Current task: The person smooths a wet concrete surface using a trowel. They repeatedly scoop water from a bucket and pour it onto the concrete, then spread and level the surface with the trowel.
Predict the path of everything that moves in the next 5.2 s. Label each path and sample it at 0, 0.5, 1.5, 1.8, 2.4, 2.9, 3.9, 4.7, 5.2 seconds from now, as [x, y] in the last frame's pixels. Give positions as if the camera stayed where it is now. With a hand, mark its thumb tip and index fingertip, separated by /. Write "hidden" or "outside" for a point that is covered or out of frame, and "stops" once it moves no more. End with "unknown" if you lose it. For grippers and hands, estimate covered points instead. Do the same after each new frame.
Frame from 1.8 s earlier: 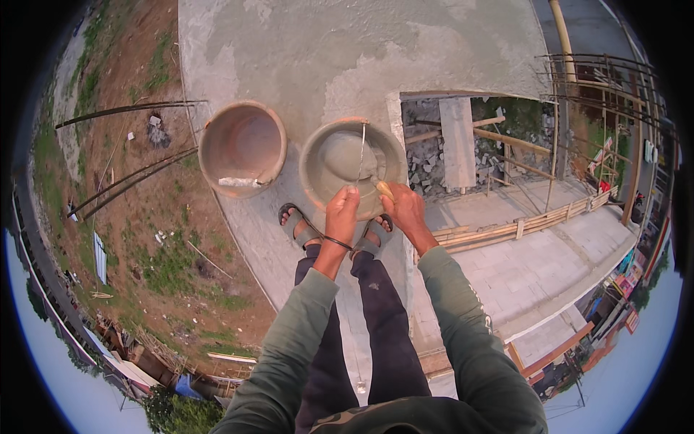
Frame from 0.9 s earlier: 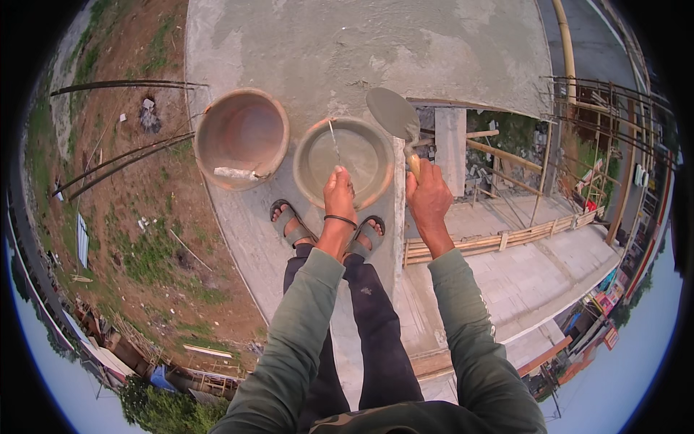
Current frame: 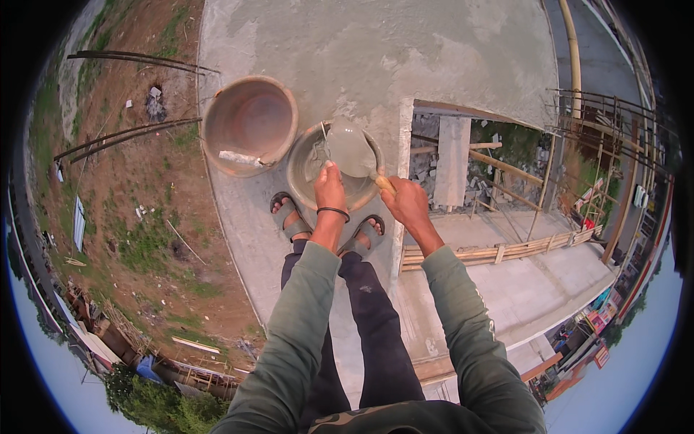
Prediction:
round-bladed trowel with wooden handle: [359, 162] [353, 174] [355, 203] [352, 187] [329, 141] [206, 110] [199, 318] [316, 209] [342, 120]
gray cement-coated bucket with wire handle: [334, 167] [333, 172] [330, 182] [329, 189] [300, 236] [273, 324] [300, 352] [300, 352] hidden
brown bucket with white handle grip: [250, 125] [250, 125] [250, 125] [250, 125] [250, 125] [250, 125] [229, 309] [274, 317] [261, 314]
left hand: [330, 161]/[339, 174] [327, 159]/[336, 171] [331, 174]/[338, 187] [330, 178]/[335, 190] [304, 253]/[311, 262] [291, 347]/[292, 349] [302, 367]/[301, 369] [260, 361]/[254, 365] [320, 194]/[311, 183]
right hand: [383, 193]/[389, 185] [364, 186]/[374, 189] [367, 207]/[374, 212] [363, 201]/[372, 203] [330, 171]/[332, 170] [218, 123]/[221, 123] [224, 342]/[229, 336] [337, 224]/[343, 210] [368, 138]/[372, 129]

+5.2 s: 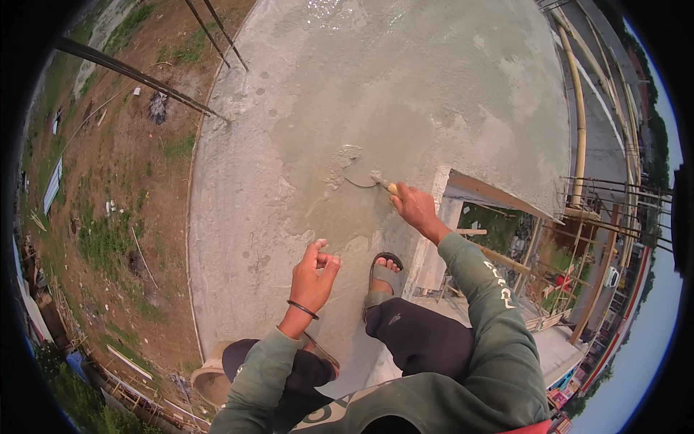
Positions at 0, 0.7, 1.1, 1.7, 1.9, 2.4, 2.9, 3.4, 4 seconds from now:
round-bladed trowel with wooden handle: [369, 174] [393, 135] [416, 128] [318, 168] [378, 123] [313, 208] [373, 126] [384, 155] [400, 117]
left hand: [336, 256]/[324, 239] [305, 231]/[298, 220] [296, 231]/[290, 221] [108, 65]/[88, 71] [89, 28]/[103, 35] [74, 55]/[88, 76] [77, 48]/[92, 63] stops
right hand: [393, 202]/[400, 192] [411, 163]/[416, 158] [415, 152]/[421, 151] [343, 193]/[348, 186] [388, 145]/[394, 144] [347, 221]/[343, 211] [392, 163]/[395, 150] [408, 190]/[411, 175] [412, 145]/[418, 136]

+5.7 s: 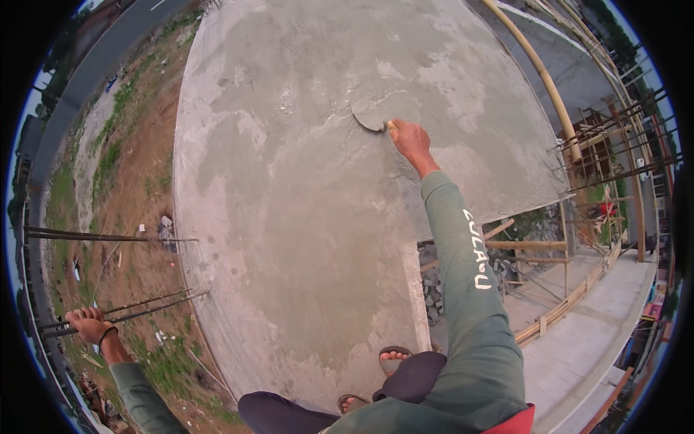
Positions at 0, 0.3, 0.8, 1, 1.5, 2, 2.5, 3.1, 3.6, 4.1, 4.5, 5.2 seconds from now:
round-bladed trowel with wooden handle: [374, 120] [375, 97] [390, 96] [401, 99] [419, 117] [430, 124] [466, 128] [459, 111] [433, 101] [444, 112] [398, 136] [403, 124]
right hand: [387, 134]/[389, 126] [378, 110]/[381, 108] [383, 107]/[393, 105] [395, 112]/[404, 109] [414, 134]/[419, 130] [444, 147]/[447, 139] [463, 149]/[468, 139] [457, 133]/[459, 125] [431, 117]/[435, 110] [442, 140]/[446, 125] [424, 161]/[424, 144] [410, 148]/[410, 132]

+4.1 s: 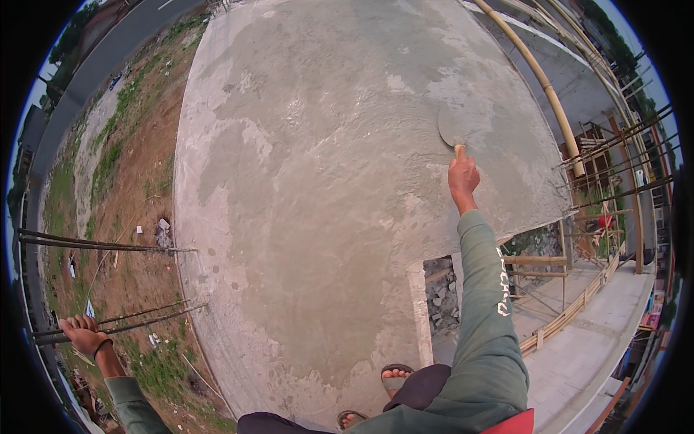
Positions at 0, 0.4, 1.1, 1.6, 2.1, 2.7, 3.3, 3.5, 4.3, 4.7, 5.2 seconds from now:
round-bladed trowel with wooden handle: [453, 132] [406, 157] [412, 144] [370, 151] [301, 184] [239, 168] [237, 132] [222, 164] [230, 190] [308, 181] [329, 253]
left hand: [60, 318]/[76, 328] [61, 318]/[76, 328] [60, 316]/[76, 325] [60, 317]/[77, 325] [61, 319]/[79, 327] [61, 320]/[79, 327] [62, 322]/[80, 330] [63, 324]/[82, 331] [65, 321]/[80, 328] [63, 312]/[79, 321] [67, 303]/[83, 313]
right hand: [450, 161]/[454, 146] [432, 182]/[433, 165] [418, 169]/[419, 153] [380, 181]/[378, 163] [340, 198]/[328, 182] [271, 170]/[267, 160] [252, 140]/[256, 133] [247, 149]/[247, 141] [261, 186]/[260, 176] [348, 192]/[353, 182] [360, 271]/[363, 260]

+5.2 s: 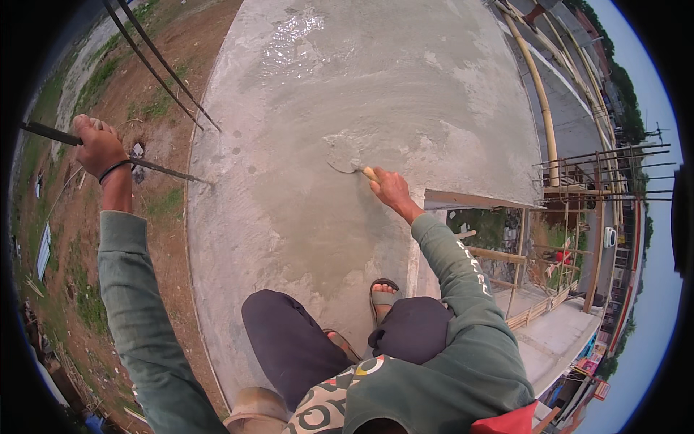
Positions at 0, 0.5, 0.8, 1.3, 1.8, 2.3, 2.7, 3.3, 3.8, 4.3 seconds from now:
round-bladed trowel with wooden handle: [350, 161] [346, 78] [351, 14] outside outside [339, 0] [300, 39] [396, 99] [445, 138] [447, 136]
left hand: [81, 115]/[96, 130] [77, 139]/[94, 151] [58, 175]/[74, 185] [47, 216]/[65, 220] [43, 222]/[64, 223] [44, 221]/[65, 222] [47, 203]/[66, 206] [70, 137]/[87, 150] [79, 115]/[92, 131] [67, 130]/[75, 144]
right hand: [374, 182]/[377, 174] [377, 91]/[378, 87] [369, 23]/[372, 24] outside outside [346, 7]/[349, 9] [324, 45]/[322, 43] [395, 124]/[402, 119] [434, 151]/[441, 151] [444, 156]/[448, 156]

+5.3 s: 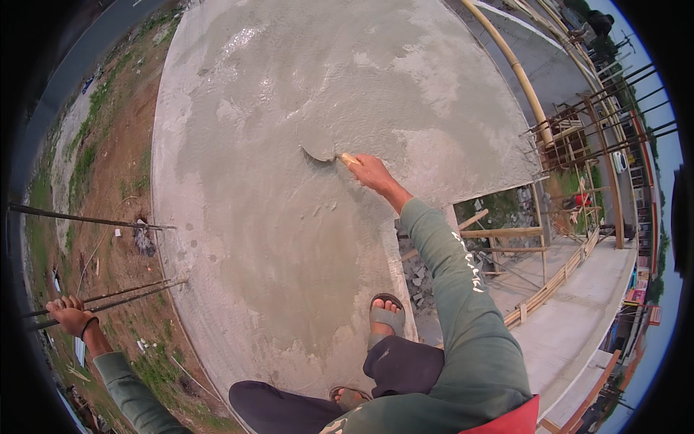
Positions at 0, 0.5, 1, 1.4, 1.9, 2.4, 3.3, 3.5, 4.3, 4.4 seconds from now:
round-bladed trowel with wooden handle: [326, 152] [396, 116] [370, 100] [288, 150] [392, 110] [293, 129] [263, 172] [237, 214] [219, 245] [218, 239]
left hand: [47, 298]/[62, 308] [47, 300]/[61, 310] [47, 301]/[62, 310] [48, 306]/[63, 315] [48, 308]/[62, 318] [49, 306]/[64, 314] [48, 289]/[63, 292] [48, 286]/[61, 288] [58, 276]/[50, 277] [58, 276]/[50, 277]
right hand: [351, 165]/[356, 166] [395, 128]/[400, 135] [376, 112]/[382, 116] [319, 154]/[323, 148] [414, 122]/[418, 124] [315, 139]/[320, 138] [277, 191]/[282, 183] [265, 218]/[270, 209] [251, 238]/[245, 228] [252, 237]/[246, 228]

